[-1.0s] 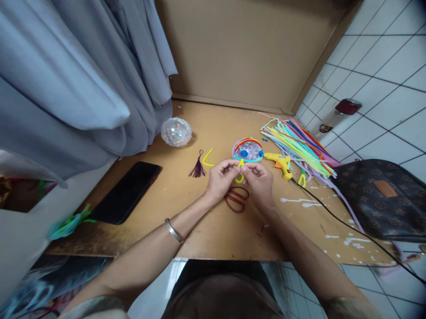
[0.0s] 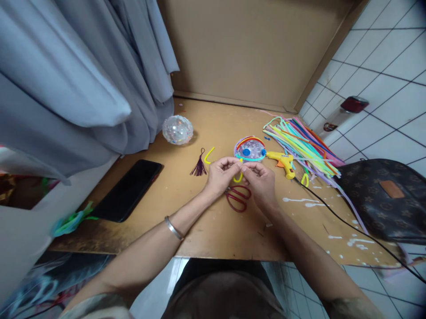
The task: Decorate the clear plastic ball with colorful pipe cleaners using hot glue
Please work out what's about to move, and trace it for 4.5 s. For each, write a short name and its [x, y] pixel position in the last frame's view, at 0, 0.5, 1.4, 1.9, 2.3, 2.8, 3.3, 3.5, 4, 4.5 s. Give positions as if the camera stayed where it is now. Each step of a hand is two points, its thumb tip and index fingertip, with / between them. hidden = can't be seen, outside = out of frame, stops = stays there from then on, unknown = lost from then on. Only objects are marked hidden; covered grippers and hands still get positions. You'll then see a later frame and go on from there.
yellow pipe cleaner loop: [240, 173] [241, 176] [245, 170] [250, 163] [248, 162] [248, 162] [247, 161] [246, 161] [240, 174] [249, 171]
left hand: [244, 163]/[240, 167] [250, 167]/[243, 170] [250, 173]/[243, 175] [244, 161]/[238, 166] [244, 160]/[236, 167] [240, 157]/[236, 166] [239, 156]/[235, 164] [238, 156]/[237, 163] [251, 172]/[247, 167] [250, 172]/[246, 171]
right hand: [241, 166]/[242, 168] [246, 166]/[244, 165] [247, 170]/[247, 172] [259, 161]/[259, 163] [256, 161]/[258, 164] [259, 160]/[260, 162] [257, 160]/[259, 163] [256, 161]/[258, 164] [247, 169]/[250, 174] [245, 172]/[248, 177]

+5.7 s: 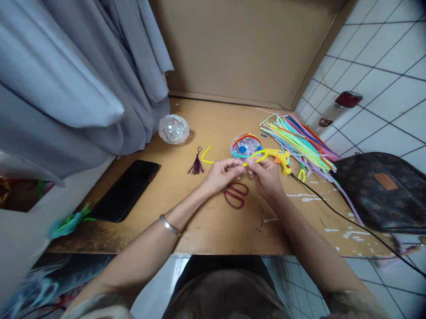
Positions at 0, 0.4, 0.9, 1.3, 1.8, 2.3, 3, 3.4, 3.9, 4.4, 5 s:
yellow pipe cleaner loop: [256, 158] [250, 162] [249, 161] [248, 162] [246, 161] [245, 161] [246, 162] [246, 163] [244, 163] [239, 149] [242, 152]
left hand: [249, 170]/[246, 171] [243, 167]/[240, 172] [242, 163]/[240, 167] [239, 163]/[238, 168] [236, 156]/[236, 165] [238, 160]/[235, 166] [243, 161]/[238, 166] [240, 163]/[238, 166] [236, 163]/[235, 165] [232, 150]/[229, 152] [235, 153]/[232, 155]
right hand: [245, 159]/[250, 166] [249, 156]/[250, 160] [251, 155]/[253, 160] [251, 155]/[252, 161] [253, 154]/[253, 160] [251, 155]/[252, 161] [250, 155]/[252, 163] [249, 157]/[250, 164] [248, 158]/[249, 163] [257, 156]/[260, 142] [244, 159]/[245, 142]

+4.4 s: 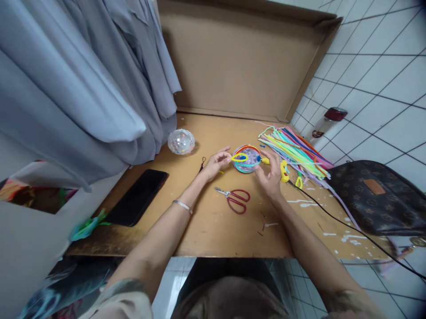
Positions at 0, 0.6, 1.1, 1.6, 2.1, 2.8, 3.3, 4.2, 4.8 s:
right hand: [256, 164]/[258, 152] [244, 167]/[245, 152] [250, 164]/[246, 161] stops

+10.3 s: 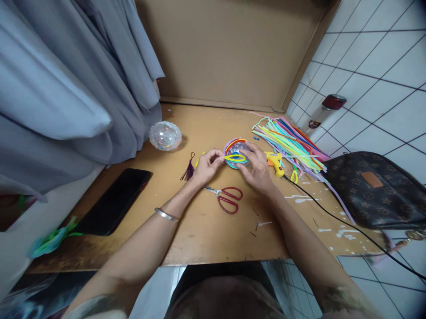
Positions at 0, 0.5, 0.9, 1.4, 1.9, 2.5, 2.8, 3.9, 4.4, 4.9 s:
yellow pipe cleaner loop: [236, 158] [236, 160] [232, 161] [233, 160] [235, 168] [242, 179] [238, 177] [228, 169] stops
yellow hot glue gun: [275, 160] [275, 160] [275, 160] [275, 160] [271, 155] [277, 156] [285, 140] [255, 150] stops
left hand: [227, 157]/[223, 161] [228, 159]/[226, 163] [228, 155]/[225, 159] [236, 161]/[236, 166] [236, 161]/[238, 168] [247, 173]/[244, 183] [242, 170]/[240, 180] [234, 161]/[228, 172] stops
right hand: [237, 164]/[236, 152] [237, 164]/[235, 156] [237, 164]/[234, 165] [234, 168]/[232, 168] [260, 152]/[262, 152] [271, 160]/[281, 159] [272, 147]/[281, 149] [255, 159]/[259, 153] stops

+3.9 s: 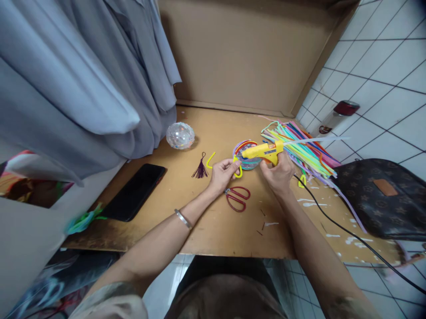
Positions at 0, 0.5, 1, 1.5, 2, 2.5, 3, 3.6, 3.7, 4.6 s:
yellow pipe cleaner loop: [238, 168] [238, 168] [238, 168] [238, 168] [238, 168] [238, 168] [226, 158] stops
yellow hot glue gun: [264, 152] [264, 151] [265, 151] [265, 152] [267, 151] [268, 151] [259, 156] stops
left hand: [244, 161]/[237, 171] [244, 160]/[238, 170] [244, 161]/[237, 171] [243, 160]/[237, 171] [245, 162]/[238, 172] [245, 162]/[238, 171] [228, 150]/[226, 158] stops
right hand: [264, 160]/[268, 155] [265, 161]/[267, 155] [265, 161]/[268, 155] [265, 161]/[268, 155] [266, 160]/[270, 156] [267, 159]/[271, 157] [261, 163]/[263, 160] stops

